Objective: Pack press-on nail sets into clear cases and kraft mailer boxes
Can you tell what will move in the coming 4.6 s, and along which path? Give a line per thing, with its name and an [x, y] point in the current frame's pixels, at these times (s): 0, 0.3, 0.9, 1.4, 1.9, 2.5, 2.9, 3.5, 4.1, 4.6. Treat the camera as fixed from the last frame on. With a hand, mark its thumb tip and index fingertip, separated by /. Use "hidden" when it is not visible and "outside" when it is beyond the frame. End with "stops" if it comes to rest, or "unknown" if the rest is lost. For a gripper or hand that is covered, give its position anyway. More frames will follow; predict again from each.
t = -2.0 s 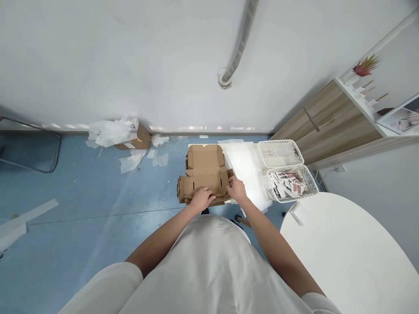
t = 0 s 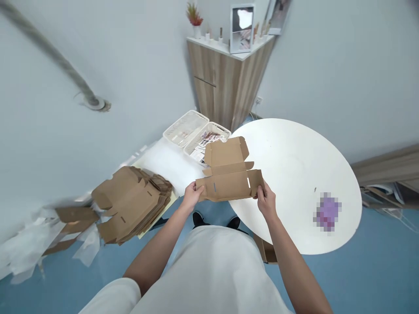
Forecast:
kraft cardboard mailer box: [229, 171] [263, 187] [271, 184] [264, 182] [262, 181] [260, 180] stops
left hand: [204, 186]/[201, 182] [238, 188]/[238, 185] [250, 187]/[248, 173] [246, 197]/[255, 185] [244, 197]/[258, 178] [238, 187]/[231, 172] [233, 180]/[236, 176] [235, 177]/[237, 175] [241, 184]/[242, 180] [241, 182]/[239, 178]
right hand: [260, 188]/[258, 176] [282, 207]/[284, 198] [282, 202]/[290, 197] [283, 185]/[282, 181] [266, 196]/[274, 183] [257, 204]/[266, 183] [256, 203]/[265, 184] [256, 203]/[264, 184] stops

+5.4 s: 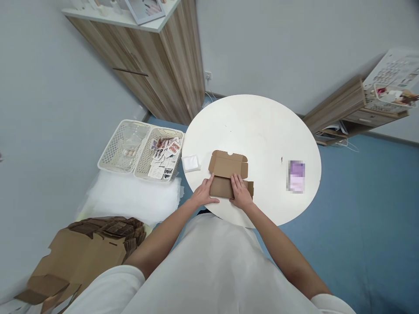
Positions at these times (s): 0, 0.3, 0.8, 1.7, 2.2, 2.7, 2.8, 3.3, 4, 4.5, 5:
kraft cardboard mailer box: [227, 175] [229, 177] [227, 176] [235, 170] [236, 160] stops
white foam-wrapped nail case: [191, 163] [191, 163] [191, 163] [191, 163] [191, 163] [191, 163] [190, 164] [190, 164] [225, 167] [232, 174] [234, 174]
left hand: [218, 199]/[212, 175] [217, 201]/[215, 173] [218, 201]/[216, 174] [225, 194]/[216, 176] [225, 186]/[215, 170] [194, 176]/[183, 167] [192, 175]/[181, 165] [190, 173]/[184, 162] [222, 176]/[219, 161] [226, 189]/[230, 174] [227, 176]/[225, 163]
right hand: [231, 200]/[231, 177] [237, 197]/[251, 181] [238, 192]/[241, 189] [237, 195]/[245, 186] [238, 190]/[249, 177] [205, 177]/[209, 168] [198, 173]/[203, 166] [196, 168]/[198, 162] [232, 175]/[234, 166] [236, 185]/[235, 176] [250, 173]/[253, 165]

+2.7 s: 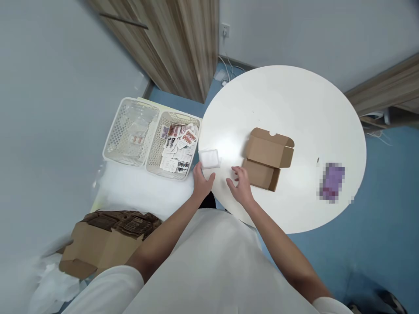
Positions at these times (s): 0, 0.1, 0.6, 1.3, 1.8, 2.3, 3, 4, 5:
kraft cardboard mailer box: [266, 160] [266, 160] [266, 160] [266, 160] [266, 160] [266, 161] [267, 166] [264, 184] [255, 185]
white foam-wrapped nail case: [209, 159] [209, 159] [209, 159] [255, 169] [258, 175] [264, 178] [264, 178] hidden hidden
left hand: [214, 174]/[201, 162] [212, 172]/[198, 159] [209, 169]/[201, 155] [249, 180]/[246, 161] [249, 190]/[254, 174] [255, 179]/[252, 163] [245, 155]/[253, 155] [251, 178]/[252, 171] [236, 199]/[238, 180]
right hand: [230, 180]/[233, 168] [220, 173]/[225, 162] [216, 164]/[218, 156] [261, 179]/[263, 168] [261, 187]/[260, 176] [282, 178]/[287, 168] [300, 174]/[284, 164] [293, 201]/[282, 185] [264, 208]/[274, 191]

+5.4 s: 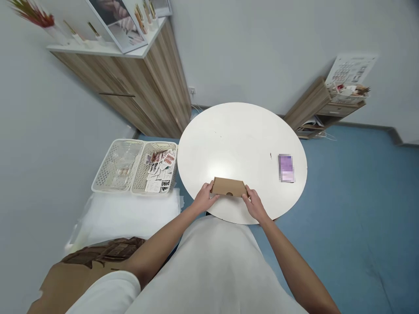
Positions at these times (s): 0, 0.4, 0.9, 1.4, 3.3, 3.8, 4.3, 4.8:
kraft cardboard mailer box: [228, 187] [227, 191] [227, 192] [226, 191] [319, 220] [310, 209] hidden hidden
left hand: [218, 196]/[215, 181] [216, 188]/[215, 182] [214, 186]/[215, 181] [212, 188]/[212, 183] unknown
right hand: [244, 196]/[246, 185] [244, 189]/[242, 197] [242, 193]/[242, 188] [241, 194]/[242, 190] [332, 237]/[337, 235] [322, 221]/[326, 213] [252, 204]/[249, 197] [192, 204]/[188, 200]

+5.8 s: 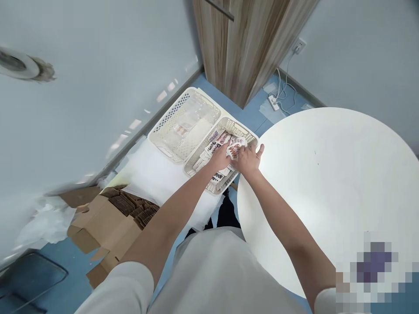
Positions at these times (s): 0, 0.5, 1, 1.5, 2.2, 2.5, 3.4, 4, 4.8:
card of reddish press-on nails: [236, 150] [223, 156] [211, 168] [209, 207] [271, 252] [308, 273] [320, 266] [289, 240] [275, 214]
left hand: [228, 157]/[230, 144] [219, 164]/[222, 156] [209, 176]/[208, 164] [200, 210]/[201, 204] [265, 249]/[264, 241] [303, 266]/[300, 253] [313, 272]/[311, 249] [283, 247]/[288, 233] [262, 224]/[268, 207]
right hand: [232, 158]/[240, 150] [229, 164]/[229, 152] [222, 178]/[215, 163] [219, 218]/[218, 200] [286, 267]/[284, 251] [329, 292]/[320, 280] [320, 284]/[331, 261] [289, 250]/[298, 236] [277, 236]/[283, 220]

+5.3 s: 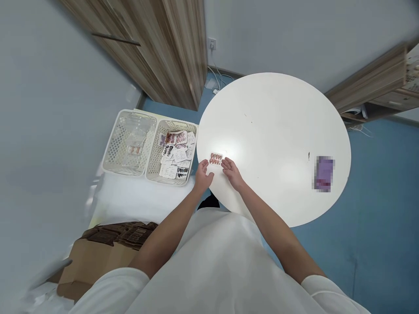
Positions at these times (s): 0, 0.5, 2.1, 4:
left hand: [212, 174]/[207, 160] [211, 175]/[206, 160] [141, 212]/[141, 203] [118, 184]/[117, 174]
right hand: [224, 171]/[225, 158] [224, 170]/[227, 157] [150, 206]/[153, 198] unknown

